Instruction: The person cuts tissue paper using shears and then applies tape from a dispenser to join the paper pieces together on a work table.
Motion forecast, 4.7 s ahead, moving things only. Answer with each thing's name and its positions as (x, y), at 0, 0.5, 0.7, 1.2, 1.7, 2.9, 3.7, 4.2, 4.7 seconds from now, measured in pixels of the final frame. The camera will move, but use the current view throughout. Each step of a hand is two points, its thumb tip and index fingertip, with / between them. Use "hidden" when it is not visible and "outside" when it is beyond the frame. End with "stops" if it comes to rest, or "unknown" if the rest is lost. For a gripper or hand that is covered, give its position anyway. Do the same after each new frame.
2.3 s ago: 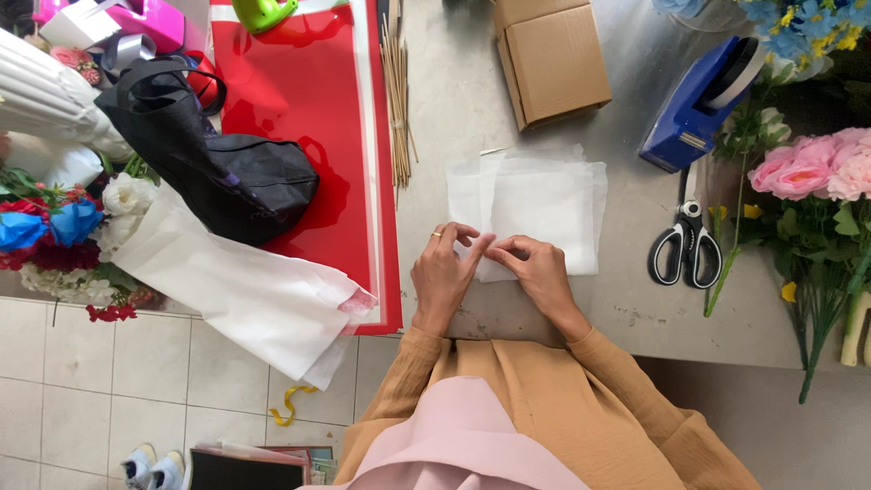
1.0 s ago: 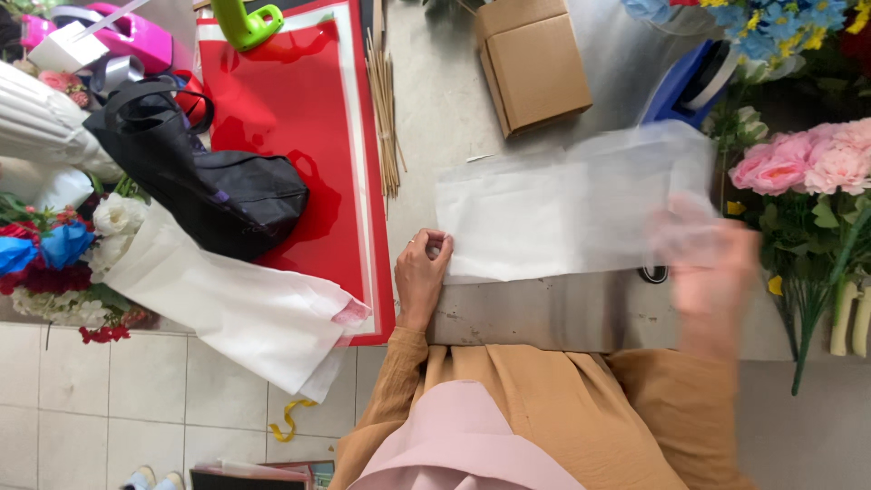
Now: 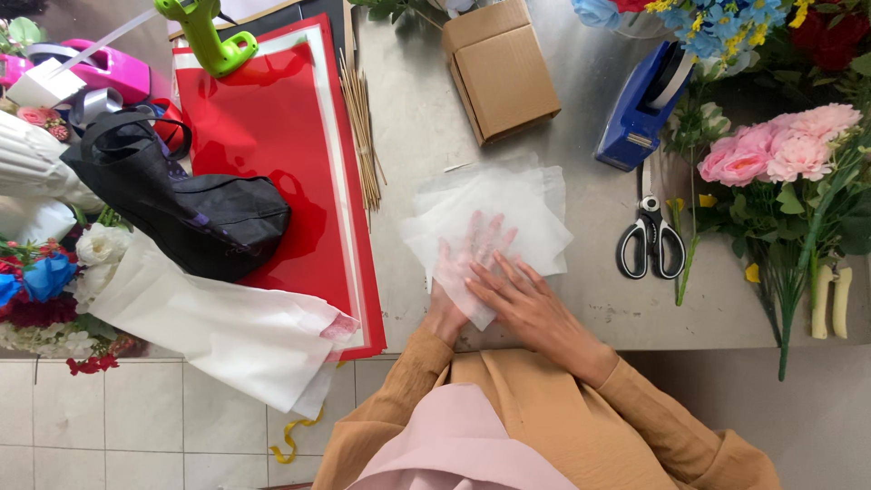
white tissue paper sheet: (483, 245) (460, 234) (593, 168) (482, 257) (505, 270) (499, 239) (500, 227) (494, 227) (544, 233)
left hand: (440, 235)/(478, 212) (423, 247)/(478, 230) (429, 241)/(487, 234) (427, 232)/(478, 218) (429, 244)/(493, 236) (486, 238)/(507, 229) (466, 243)/(497, 235) (463, 248)/(499, 237) (556, 293)/(531, 239)
right hand: (492, 321)/(467, 285) (511, 243)/(492, 231) (619, 216)/(604, 213) (453, 315)/(434, 297) (482, 321)/(463, 302) (513, 214)/(513, 232) (511, 262)/(502, 262) (506, 253)/(503, 255) (545, 262)/(554, 260)

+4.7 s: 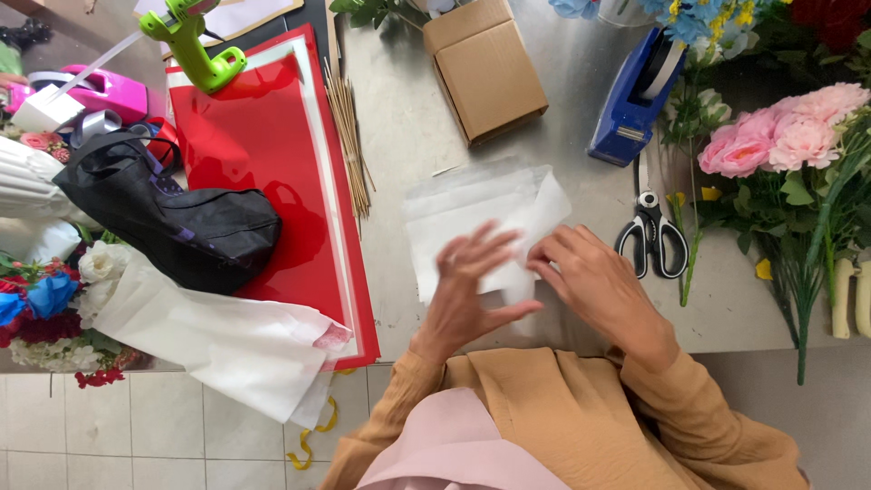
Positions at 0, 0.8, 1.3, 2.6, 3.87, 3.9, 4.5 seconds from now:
white tissue paper sheet: (528, 234) (536, 228) (507, 306) (498, 299) (497, 278) (497, 278) (459, 314)
left hand: (540, 297)/(509, 242) (442, 219)/(440, 187) (541, 266)/(551, 278) (520, 255)/(516, 251) (520, 273)/(516, 265) (518, 271)/(516, 264) (457, 271)/(458, 274)
right hand: (530, 265)/(540, 263) (580, 229)/(584, 229) (548, 248)/(555, 264) (532, 252)/(533, 238) (528, 268)/(537, 264) (530, 269)/(540, 266) (617, 148)/(654, 127)

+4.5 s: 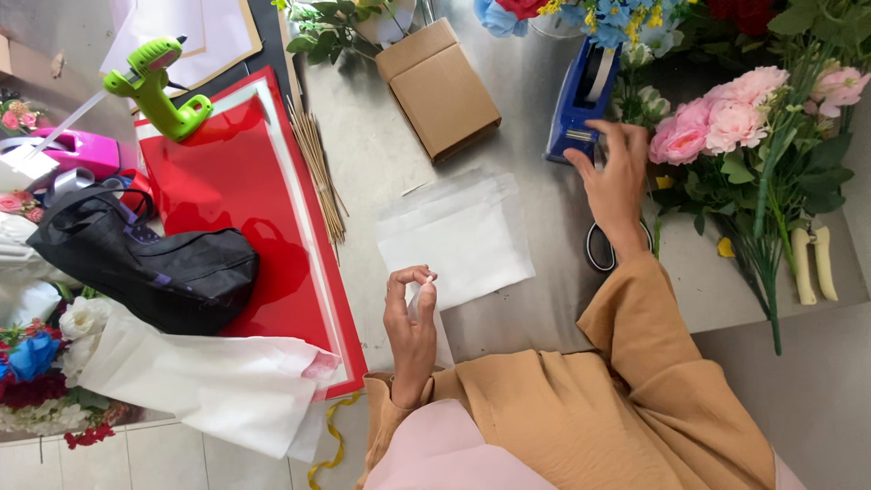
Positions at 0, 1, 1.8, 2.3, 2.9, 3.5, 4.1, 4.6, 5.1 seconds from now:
white tissue paper sheet: (435, 324) (435, 323) (451, 327) (459, 324) (454, 326) (453, 340) (460, 347) (451, 295) (449, 337)
blue tape dispenser: (582, 103) (569, 142) (562, 146) stops
left hand: (428, 282)/(430, 286) (429, 291)/(434, 289) (456, 285)/(459, 284) (463, 276)/(467, 271) (464, 279)/(463, 272) (475, 294)/(481, 296) (477, 285)/(477, 279) (461, 280)/(471, 254) (486, 293)/(488, 290)
right hand: (567, 149)/(597, 126) (573, 192)/(577, 202) (584, 213)/(592, 215) (516, 287)/(506, 222) (464, 279)/(470, 214) (479, 293)/(475, 287) (477, 278)/(478, 272) (481, 271)/(485, 266) (488, 285)/(488, 283)

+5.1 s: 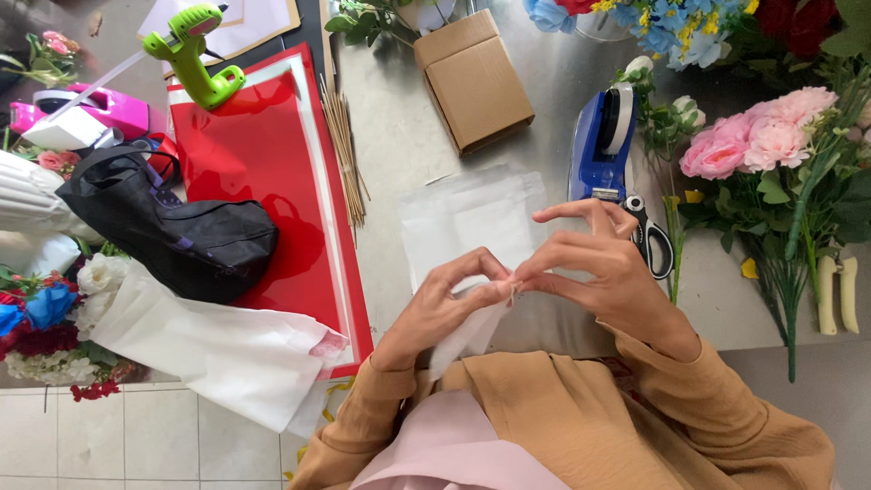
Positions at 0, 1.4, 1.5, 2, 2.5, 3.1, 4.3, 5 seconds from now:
white tissue paper sheet: (471, 329) (501, 278) (495, 291) (478, 329) (502, 289) (457, 315) (444, 243) (471, 139)
left hand: (512, 288)/(514, 286) (531, 306)/(521, 260) (533, 292)/(523, 270) (523, 294)/(523, 294) (524, 284)/(514, 268) (511, 292)/(515, 299) (475, 240)/(487, 265) (409, 276)/(401, 265)
right hand: (516, 280)/(516, 279) (528, 277)/(535, 277) (532, 274)/(535, 273) (530, 284)/(522, 278) (527, 273)/(533, 273) (524, 280)/(513, 291) (499, 261)/(500, 260) (509, 146)/(502, 172)

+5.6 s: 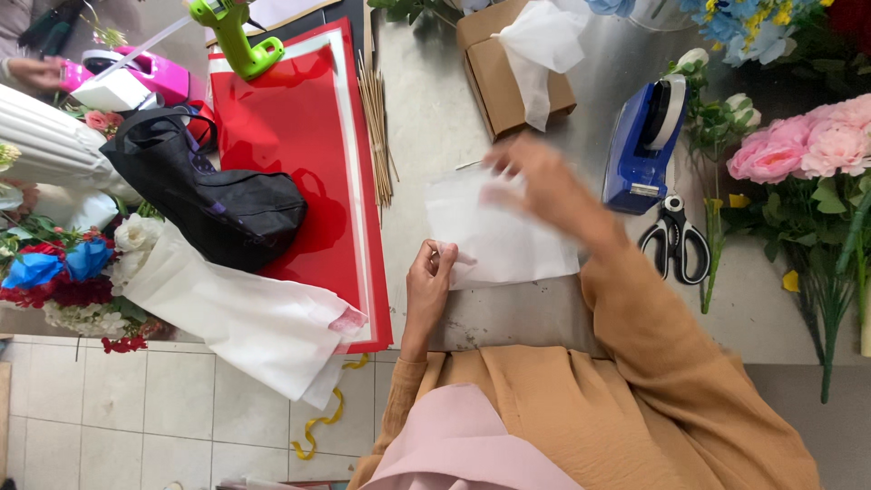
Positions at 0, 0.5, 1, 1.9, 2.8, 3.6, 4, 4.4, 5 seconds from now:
white tissue paper sheet: (501, 229) (508, 225) (568, 177) (492, 253) (479, 219) (497, 234) (518, 259) (524, 248) (514, 290)
left hand: (457, 243)/(455, 256) (436, 252)/(471, 256) (458, 262)/(485, 256) (434, 249)/(482, 228) (456, 230)/(484, 208) (452, 261)/(412, 216) (547, 271)/(548, 238) (468, 250)/(475, 227) (539, 268)/(547, 280)
right hand: (492, 193)/(486, 167) (481, 262)/(475, 231) (630, 180)/(611, 170) (504, 293)/(477, 274) (552, 240)/(558, 225) (528, 255)/(538, 254) (541, 271)/(556, 271) (573, 259)/(586, 265) (555, 273)/(561, 276)

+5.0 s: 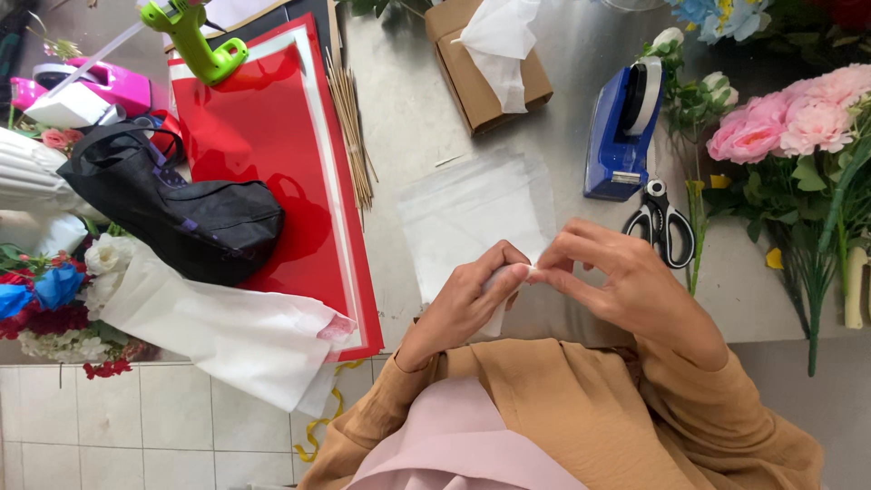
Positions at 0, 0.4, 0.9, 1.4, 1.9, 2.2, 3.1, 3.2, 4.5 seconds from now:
white tissue paper sheet: (495, 293) (487, 303) (476, 292) (491, 272) (502, 277) (469, 296) (478, 301) (481, 300) (491, 298)
left hand: (520, 267)/(529, 277) (510, 263)/(521, 267) (499, 262)/(504, 262) (507, 259)/(512, 254) (521, 270)/(519, 264) (480, 258)/(479, 256) (489, 260)/(491, 263) (491, 258)/(492, 261) (517, 275)/(508, 264)
right hand: (535, 272)/(542, 275) (524, 261)/(523, 258) (506, 260)/(504, 255) (523, 256)/(522, 260) (533, 259)/(531, 270) (636, 173)/(657, 162) (612, 199)/(621, 206) (618, 200)/(629, 206) (517, 262)/(522, 265)

